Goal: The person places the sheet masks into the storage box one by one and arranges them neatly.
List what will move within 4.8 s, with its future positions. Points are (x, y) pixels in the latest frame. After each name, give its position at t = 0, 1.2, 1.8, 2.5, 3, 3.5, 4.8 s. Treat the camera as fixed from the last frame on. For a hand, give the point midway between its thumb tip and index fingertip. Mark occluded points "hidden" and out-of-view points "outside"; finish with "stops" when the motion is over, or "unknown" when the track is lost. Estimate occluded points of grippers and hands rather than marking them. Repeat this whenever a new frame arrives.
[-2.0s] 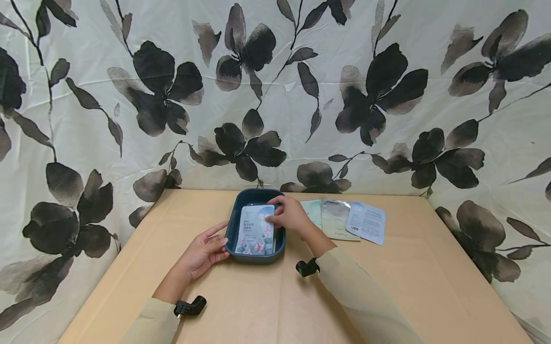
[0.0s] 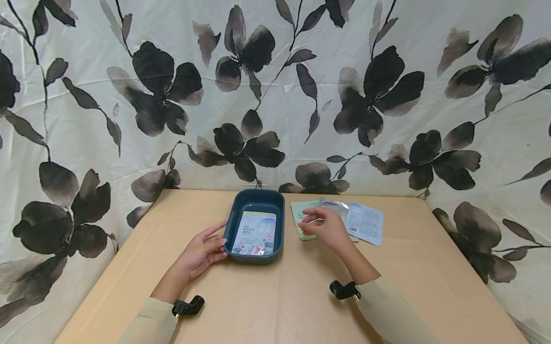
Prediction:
right hand: (299, 220) (343, 229) (364, 228) (371, 220) (376, 216) stops

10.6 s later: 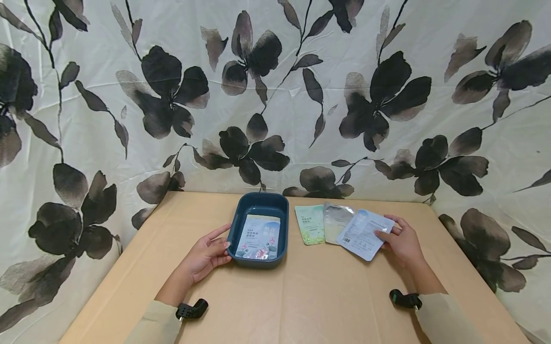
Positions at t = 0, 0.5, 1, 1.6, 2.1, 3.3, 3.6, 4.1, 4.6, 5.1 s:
light blue sheet mask packet with printed text: (365, 235) (362, 236) (355, 238) (341, 237) (331, 237) (307, 234) (301, 233) (291, 232) (283, 228) (273, 230)
right hand: (380, 224) (377, 225) (370, 225) (356, 225) (346, 223) (320, 217) (314, 216) (304, 214) (294, 211) (283, 213)

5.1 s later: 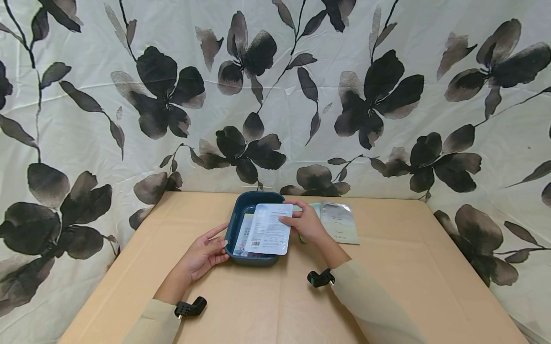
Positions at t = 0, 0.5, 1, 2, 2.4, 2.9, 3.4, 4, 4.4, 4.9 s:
light blue sheet mask packet with printed text: (269, 228) (264, 228) (260, 229) (257, 232) stops
right hand: (280, 211) (274, 210) (267, 209) (265, 215) (266, 214) (269, 215) (271, 217) (287, 222) (296, 224) (310, 222)

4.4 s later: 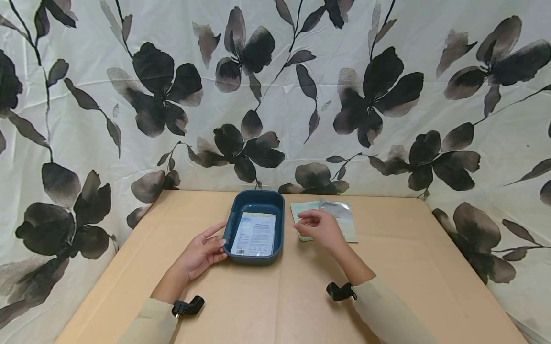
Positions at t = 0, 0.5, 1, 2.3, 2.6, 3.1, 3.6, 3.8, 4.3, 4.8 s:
right hand: (294, 223) (309, 221) (323, 217) (344, 202) (345, 199) (347, 198) (345, 200) (343, 202) stops

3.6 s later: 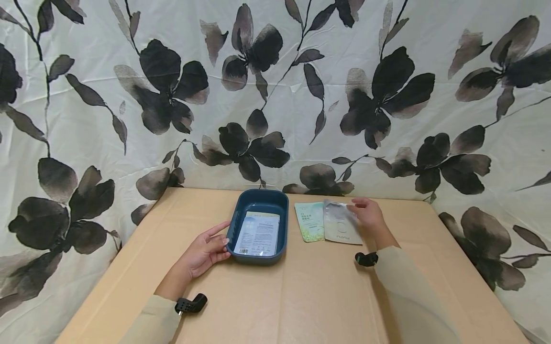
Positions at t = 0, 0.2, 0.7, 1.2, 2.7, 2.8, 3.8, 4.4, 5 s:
right hand: (350, 204) (349, 206) (350, 209) (349, 210) (347, 208) (347, 208) (348, 213) stops

